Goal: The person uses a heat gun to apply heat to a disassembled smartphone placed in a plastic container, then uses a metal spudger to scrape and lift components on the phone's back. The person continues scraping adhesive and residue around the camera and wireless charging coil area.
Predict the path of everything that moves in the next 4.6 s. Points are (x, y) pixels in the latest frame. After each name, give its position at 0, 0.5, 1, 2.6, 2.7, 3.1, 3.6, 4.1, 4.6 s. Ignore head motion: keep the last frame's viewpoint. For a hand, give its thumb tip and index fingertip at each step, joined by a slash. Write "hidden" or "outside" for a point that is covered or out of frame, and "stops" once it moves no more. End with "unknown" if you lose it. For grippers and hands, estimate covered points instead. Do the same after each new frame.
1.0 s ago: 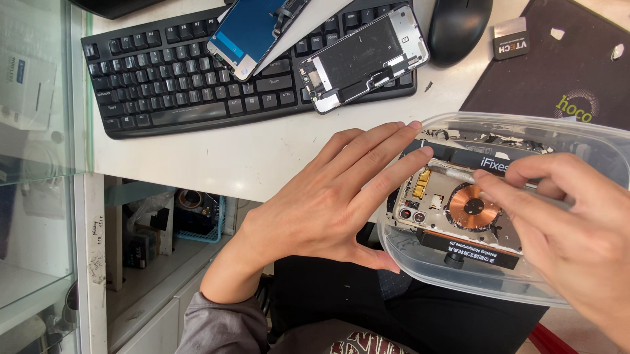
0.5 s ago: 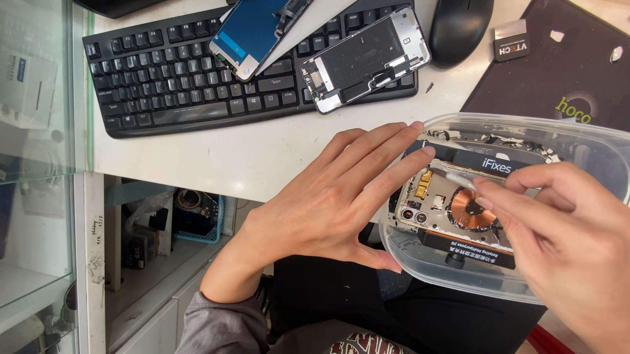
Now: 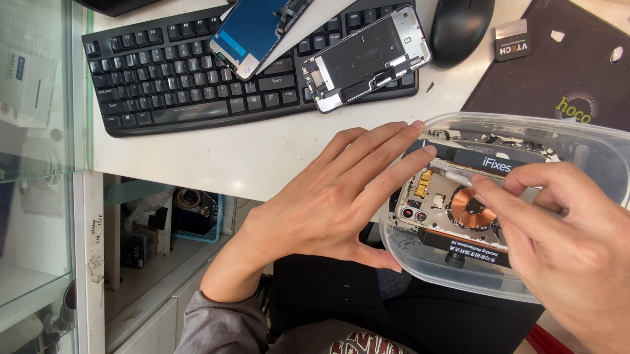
silver metal scraper knife: (466, 181) (463, 178) (457, 185) hidden hidden outside outside outside (629, 174)
left hand: (399, 278)/(423, 148) (400, 279)/(422, 149) (399, 279)/(423, 148) (405, 274)/(425, 216) (402, 289)/(414, 259) outside (317, 279)/(302, 250) (390, 341)/(416, 329) (411, 323)/(426, 317)
right hand: (506, 208)/(480, 181) (499, 204)/(477, 178) (485, 208)/(470, 187) unknown

